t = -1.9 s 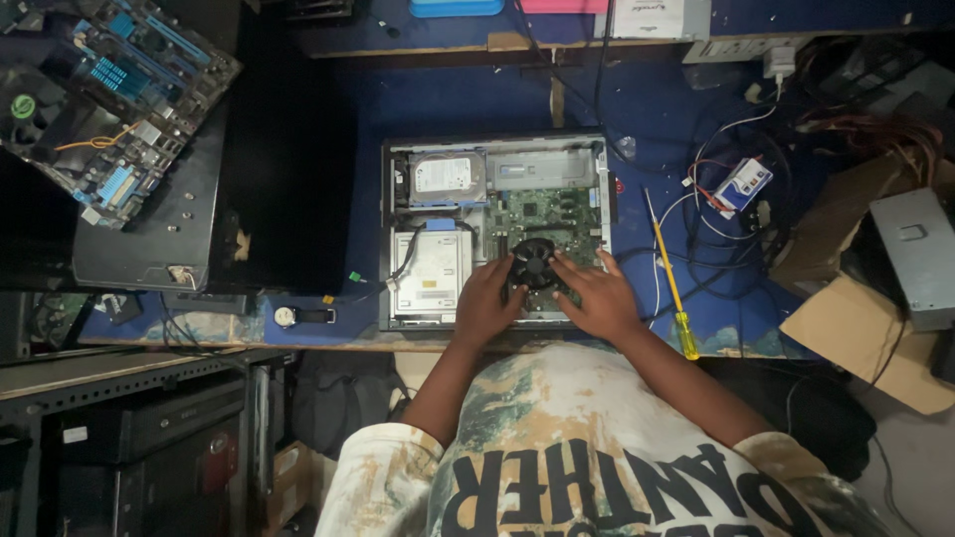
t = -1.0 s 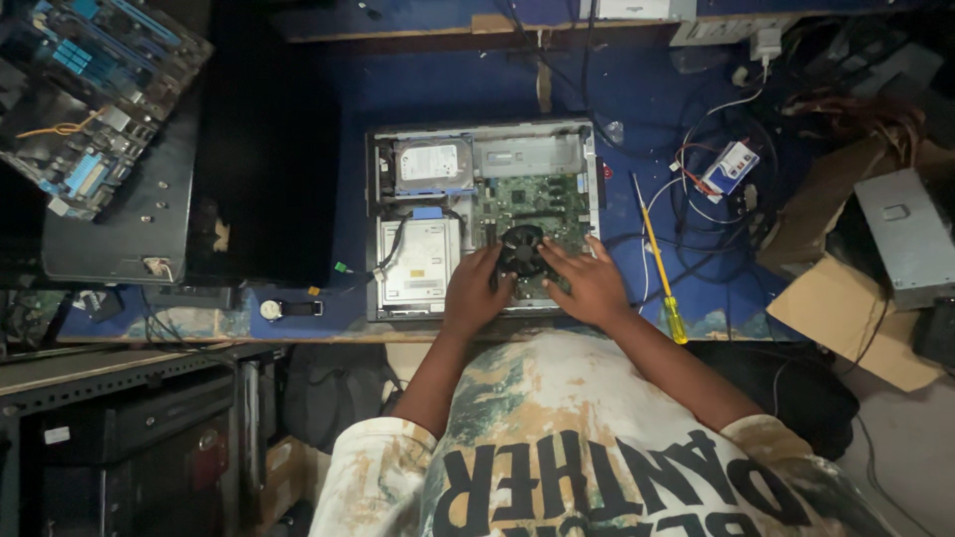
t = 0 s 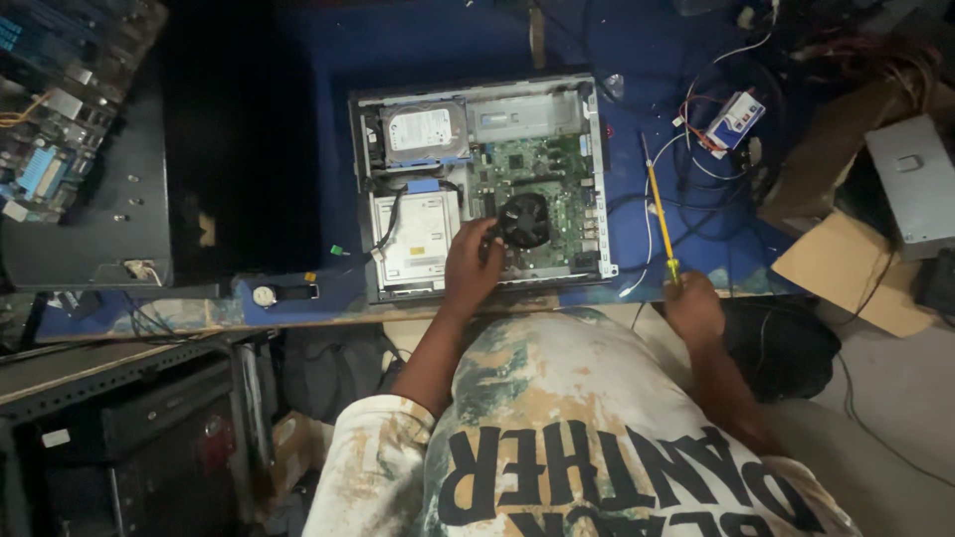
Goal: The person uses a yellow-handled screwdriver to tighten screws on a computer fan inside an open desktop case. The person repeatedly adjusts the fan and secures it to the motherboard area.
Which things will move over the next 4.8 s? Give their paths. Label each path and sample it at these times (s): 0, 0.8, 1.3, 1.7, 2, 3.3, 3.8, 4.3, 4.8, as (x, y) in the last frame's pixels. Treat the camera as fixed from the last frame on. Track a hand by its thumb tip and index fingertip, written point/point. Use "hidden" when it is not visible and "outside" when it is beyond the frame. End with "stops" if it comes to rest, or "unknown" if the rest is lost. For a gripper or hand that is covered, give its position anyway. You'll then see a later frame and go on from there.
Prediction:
yellow-handled screwdriver: (662, 224) (837, 281) (742, 301) (733, 317) (710, 273) (649, 270) (654, 224) (633, 234) (638, 213)
left hand: (502, 238)/(496, 216) (538, 245)/(544, 235) (638, 293)/(662, 280) (642, 293)/(654, 285) (623, 268)/(634, 259) (605, 267)/(618, 264) (621, 250)/(629, 231) (620, 248)/(621, 236) (623, 240)/(628, 227)
right hand: (664, 269)/(683, 266) (868, 280)/(900, 269) (761, 318)/(793, 290) (755, 333)/(801, 301) (722, 285)/(747, 256) (604, 282)/(634, 273) (644, 180)/(638, 221) (660, 175)/(639, 228) (648, 232)/(680, 211)

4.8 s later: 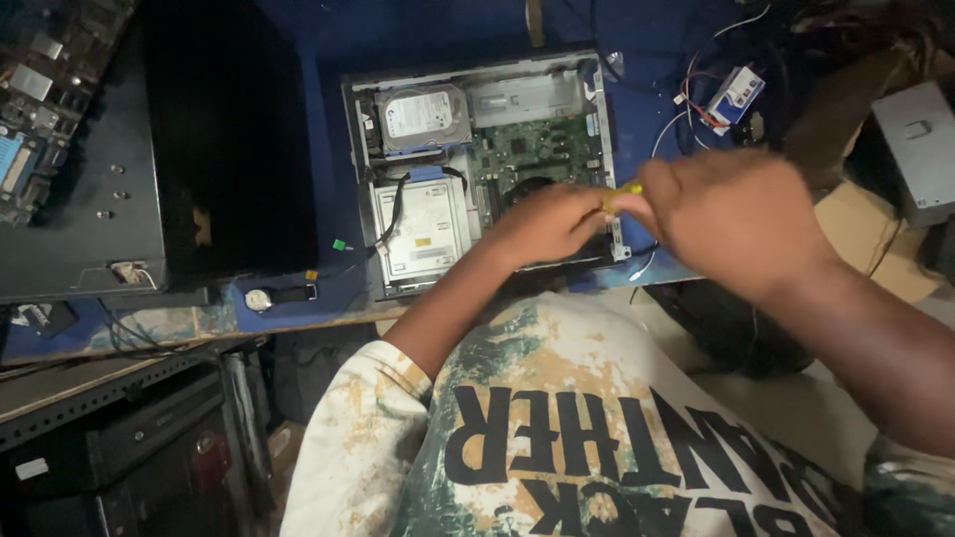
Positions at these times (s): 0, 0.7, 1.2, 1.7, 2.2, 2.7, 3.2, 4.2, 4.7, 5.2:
yellow-handled screwdriver: (627, 194) (624, 200) (625, 198) (626, 176) (603, 179) (571, 185) (552, 195) (526, 195) stops
left hand: (610, 224)/(614, 210) (631, 217)/(643, 194) (628, 216)/(640, 204) (620, 196)/(626, 172) (602, 201)/(606, 181) (570, 207)/(574, 172) (557, 217)/(555, 195) (546, 211)/(546, 176) (510, 208)/(514, 197) (504, 211)/(511, 201)
right hand: (639, 214)/(672, 191) (625, 201)/(683, 192) (609, 183)/(663, 181) (614, 171)/(656, 160) (589, 176)/(640, 179) (550, 184)/(592, 173) (549, 201)/(578, 186) (526, 212)/(529, 175) (507, 210)/(517, 176) (506, 211)/(518, 181)

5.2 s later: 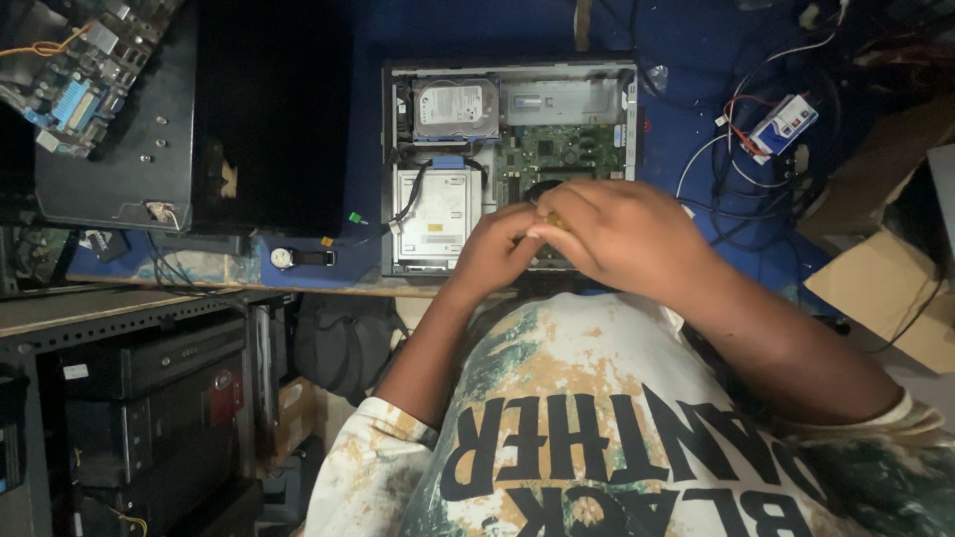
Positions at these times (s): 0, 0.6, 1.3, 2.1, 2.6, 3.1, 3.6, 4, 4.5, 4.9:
yellow-handled screwdriver: (557, 221) (547, 214) (550, 202) (575, 179) (584, 191) (599, 202) (605, 204) (599, 203) (606, 196) (594, 198)
left hand: (540, 234)/(549, 224) (559, 241)/(550, 205) (558, 218)/(551, 179) (573, 221)/(567, 169) (590, 222)/(596, 176) (595, 229)/(613, 187) (605, 228)/(613, 192) (597, 231)/(610, 189) (604, 218)/(612, 189) (598, 228)/(608, 179)
right hand: (536, 240)/(553, 210) (539, 234)/(570, 209) (550, 237)/(568, 201) (585, 224)/(604, 191) (563, 239)/(600, 213) (581, 224)/(616, 191) (599, 217)/(629, 195) (601, 224)/(621, 197) (603, 214)/(626, 190) (589, 221)/(616, 189)

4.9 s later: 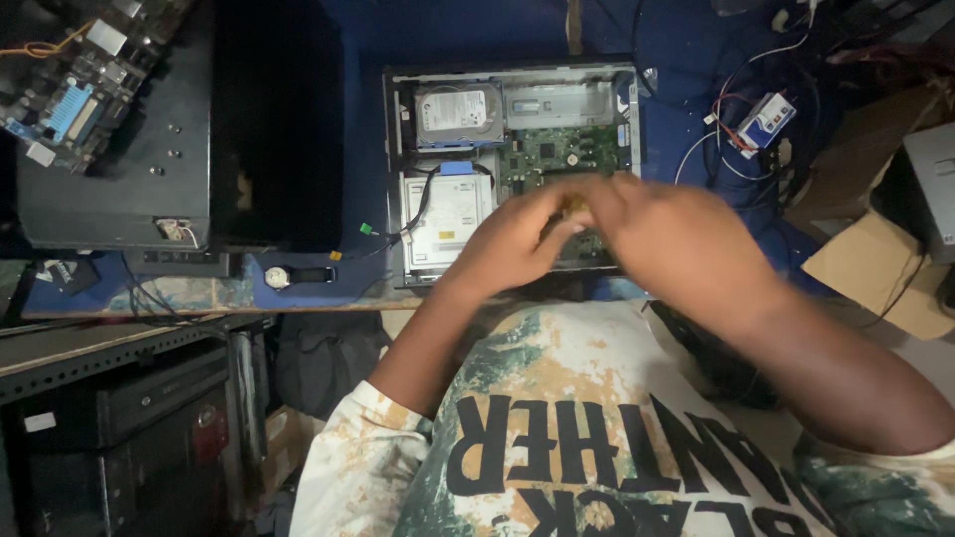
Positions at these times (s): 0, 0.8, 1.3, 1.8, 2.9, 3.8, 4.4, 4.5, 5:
yellow-handled screwdriver: (576, 203) (593, 195) (603, 190) (591, 194) (623, 187) (623, 187) (621, 189) stops
left hand: (580, 233)/(587, 183) (584, 225)/(588, 187) (598, 214)/(603, 181) (604, 196)/(603, 170) (597, 205)/(609, 164) (594, 207)/(610, 170) (594, 205)/(615, 173) (596, 208)/(614, 174) (591, 210)/(605, 172)
right hand: (575, 225)/(599, 191) (586, 228)/(595, 203) (591, 211)/(617, 186) (601, 194)/(597, 181) (598, 197)/(628, 184) (596, 195)/(626, 183) (586, 196)/(620, 181) (590, 202)/(618, 180) (609, 205)/(621, 170)

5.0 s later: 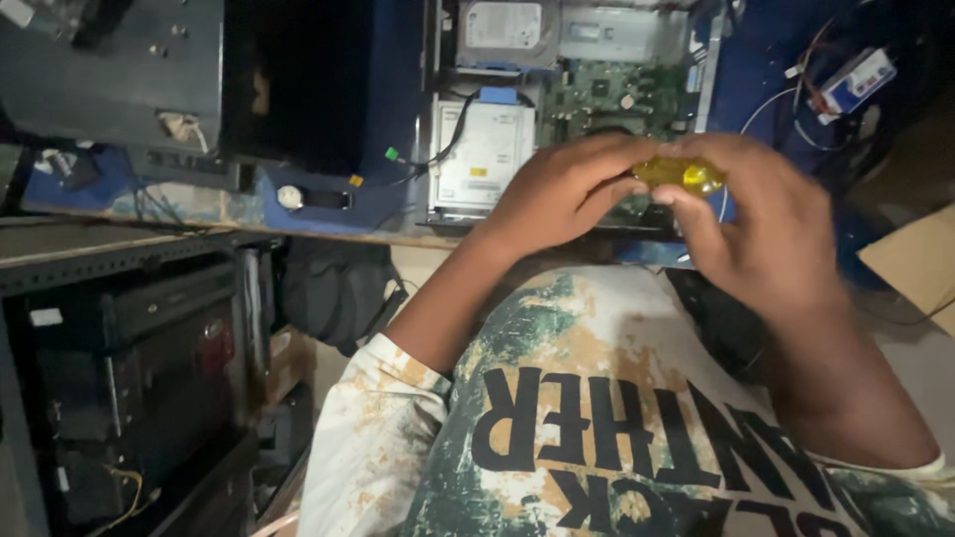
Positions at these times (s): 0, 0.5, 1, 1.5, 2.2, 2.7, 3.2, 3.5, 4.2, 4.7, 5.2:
yellow-handled screwdriver: (671, 175) (675, 107) (673, 103) (654, 87) (668, 81) (715, 86) (708, 108) (709, 109) (696, 111) (664, 123) (690, 106)
left hand: (635, 188)/(660, 144) (646, 131)/(664, 89) (640, 131)/(655, 95) (665, 122)/(665, 76) (656, 106)/(669, 68) (679, 116)/(684, 87) (678, 136)/(675, 119) (677, 135)/(676, 118) (679, 136)/(685, 83) (663, 143)/(673, 78) (665, 129)/(676, 70)
right hand: (662, 191)/(687, 150) (667, 114)/(688, 73) (658, 106)/(680, 68) (692, 105)/(676, 53) (654, 95)/(675, 56) (716, 98)/(734, 32) (712, 122)/(727, 60) (710, 119)/(726, 60) (689, 132)/(715, 99) (699, 136)/(728, 106) (726, 130)/(731, 75)

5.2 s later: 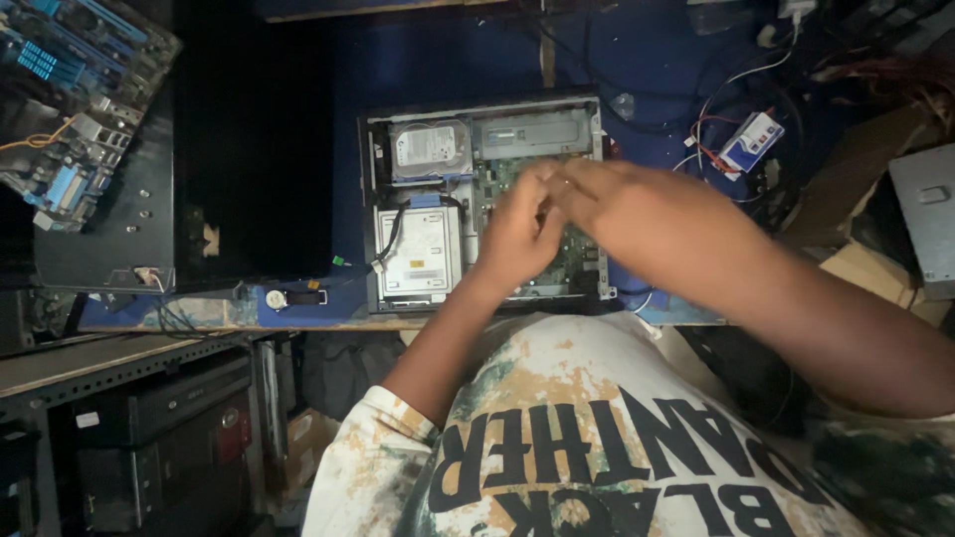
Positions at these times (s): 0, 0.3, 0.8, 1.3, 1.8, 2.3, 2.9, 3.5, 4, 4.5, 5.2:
yellow-handled screwdriver: (558, 194) (566, 194) (560, 175) (566, 172) (556, 196) (554, 194) (565, 195) (558, 204) (555, 202) (548, 195) (571, 275)
left hand: (565, 207)/(559, 161) (569, 210)/(562, 167) (577, 207)/(565, 167) (568, 202)/(554, 166) (569, 211)/(568, 174) (566, 209)/(565, 182) (566, 214)/(570, 175) (561, 219)/(561, 174) (557, 210)/(565, 174) (553, 208)/(557, 184) (558, 289)/(569, 258)
right hand: (560, 219)/(556, 179) (553, 213)/(577, 178) (553, 219)/(557, 187) (552, 203)/(572, 179) (574, 215)/(596, 179) (573, 229)/(551, 187) (593, 223)/(582, 181) (581, 215)/(567, 182) (572, 209)/(576, 183) (561, 213)/(561, 177) (541, 293)/(556, 252)

